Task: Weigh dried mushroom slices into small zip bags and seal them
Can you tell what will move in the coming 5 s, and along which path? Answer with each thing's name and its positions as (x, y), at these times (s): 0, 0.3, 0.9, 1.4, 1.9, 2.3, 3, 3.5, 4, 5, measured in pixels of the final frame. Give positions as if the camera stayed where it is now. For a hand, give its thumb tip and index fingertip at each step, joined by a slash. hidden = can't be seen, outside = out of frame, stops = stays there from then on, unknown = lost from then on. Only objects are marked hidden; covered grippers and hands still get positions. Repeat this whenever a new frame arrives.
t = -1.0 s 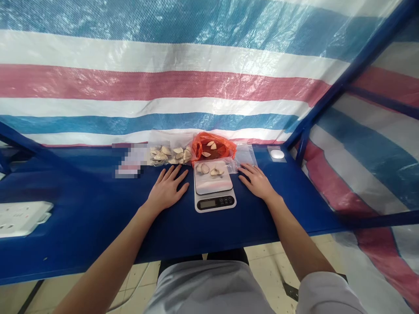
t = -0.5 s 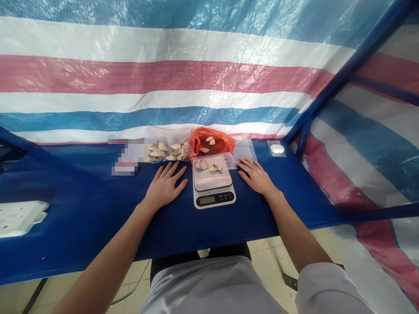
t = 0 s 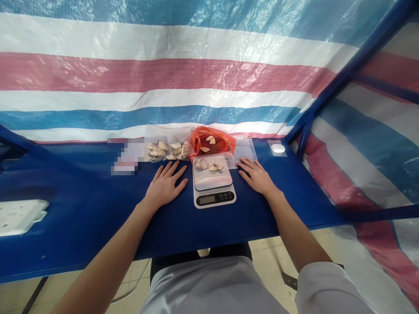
right hand: (240, 172)/(235, 163) (240, 172)/(236, 163) (240, 160)/(237, 157) (231, 165)/(232, 162) (230, 161)/(228, 158) (224, 153)/(221, 150) (219, 147)/(219, 146) (220, 147)/(220, 149) (221, 148)/(221, 151) (218, 147)/(218, 151)

